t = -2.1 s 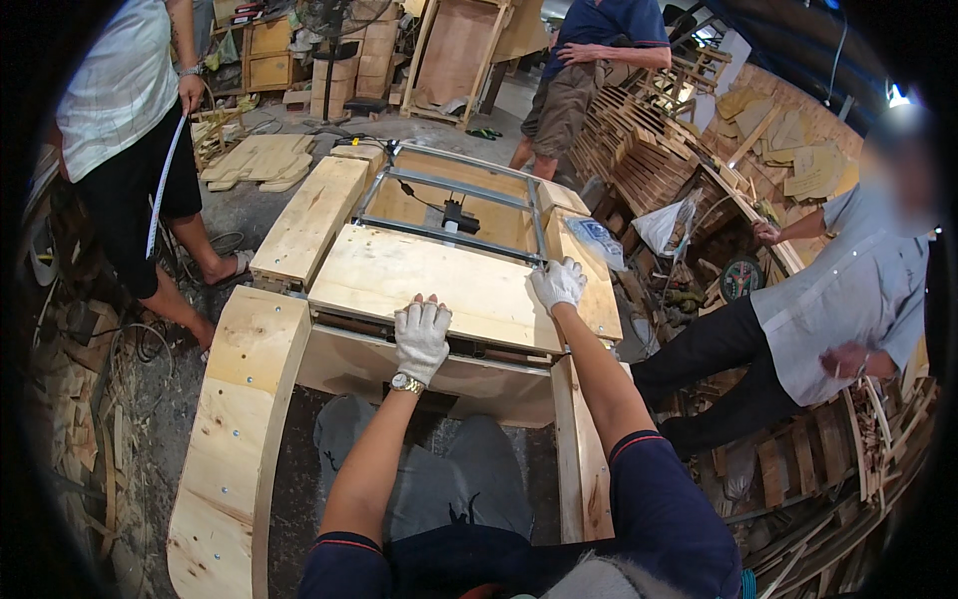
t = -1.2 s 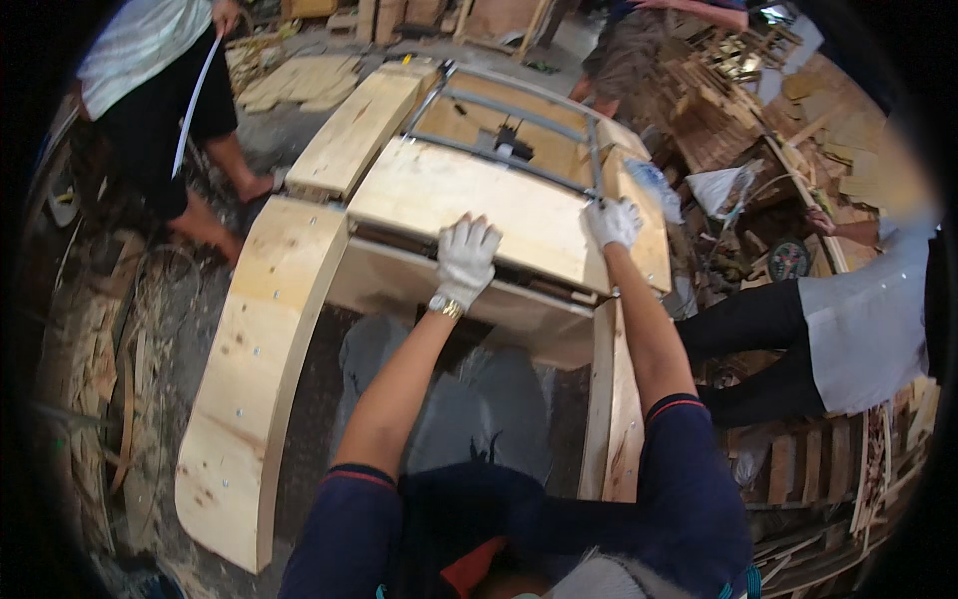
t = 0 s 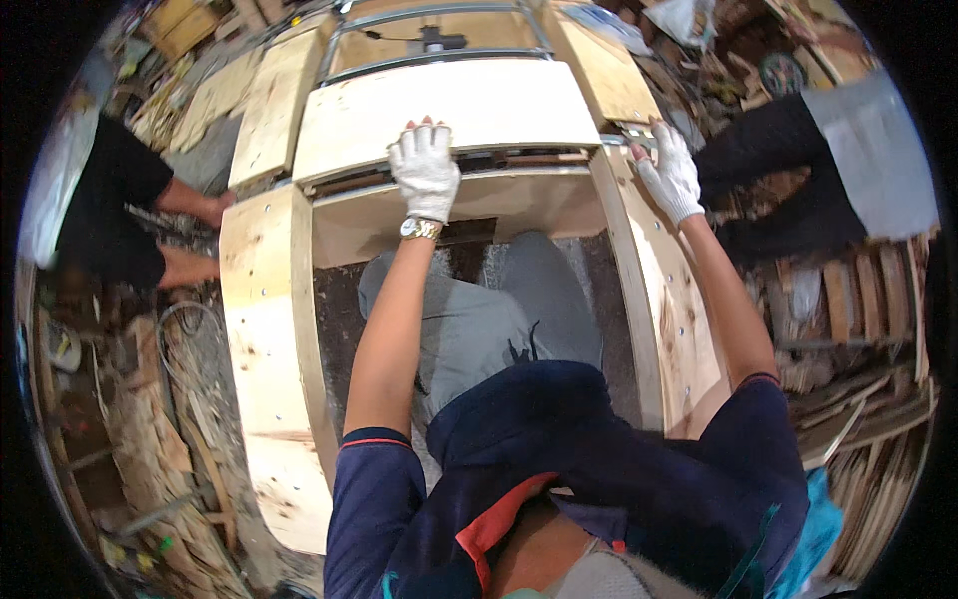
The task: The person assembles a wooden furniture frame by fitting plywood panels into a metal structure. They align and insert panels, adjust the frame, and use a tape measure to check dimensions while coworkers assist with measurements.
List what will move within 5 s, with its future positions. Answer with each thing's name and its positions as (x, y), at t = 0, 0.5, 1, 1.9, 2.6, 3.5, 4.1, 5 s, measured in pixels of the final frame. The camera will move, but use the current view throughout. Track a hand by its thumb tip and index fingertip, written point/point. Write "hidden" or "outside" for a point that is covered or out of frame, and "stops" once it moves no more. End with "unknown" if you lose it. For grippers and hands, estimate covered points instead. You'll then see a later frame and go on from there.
left hand: (438, 155)/(438, 126) (431, 165)/(430, 123) (312, 244)/(293, 185) (319, 413)/(290, 364) (335, 406)/(309, 361) (332, 412)/(306, 360) (429, 324)/(424, 287) (421, 349)/(415, 317)
right hand: (634, 147)/(652, 118) (629, 157)/(648, 132) (639, 153)/(653, 133) (653, 300)/(665, 251) (670, 259)/(673, 261) (649, 277)/(659, 287) (648, 265)/(662, 280) (649, 267)/(661, 279)

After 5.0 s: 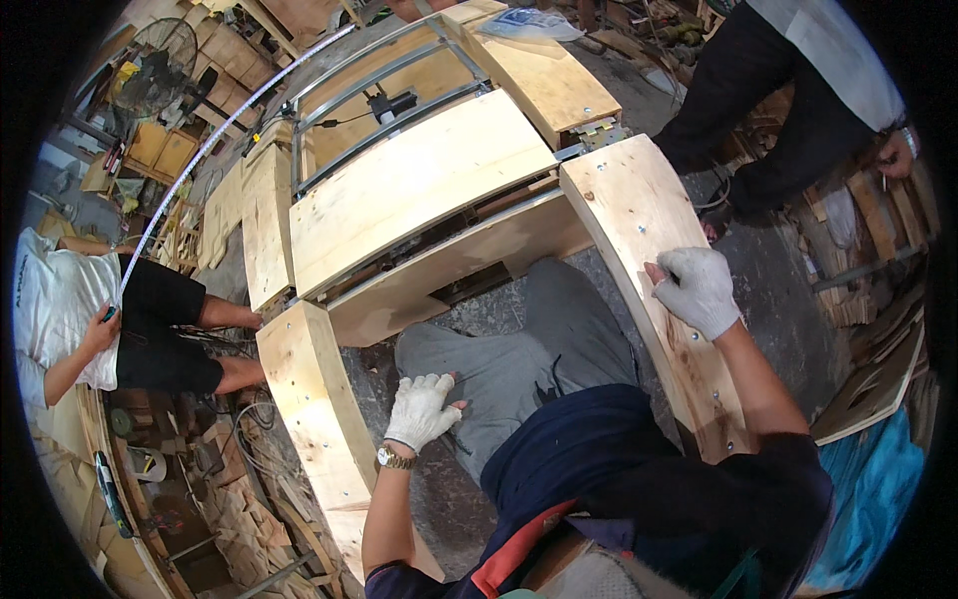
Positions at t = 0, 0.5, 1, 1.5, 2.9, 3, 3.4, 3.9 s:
right hand: (651, 270)/(669, 277) (651, 270)/(669, 278) (593, 157)/(586, 155) (457, 36)/(458, 35) (555, 113)/(572, 120) (557, 115)/(573, 121) (559, 121)/(575, 123) (558, 119)/(577, 135)

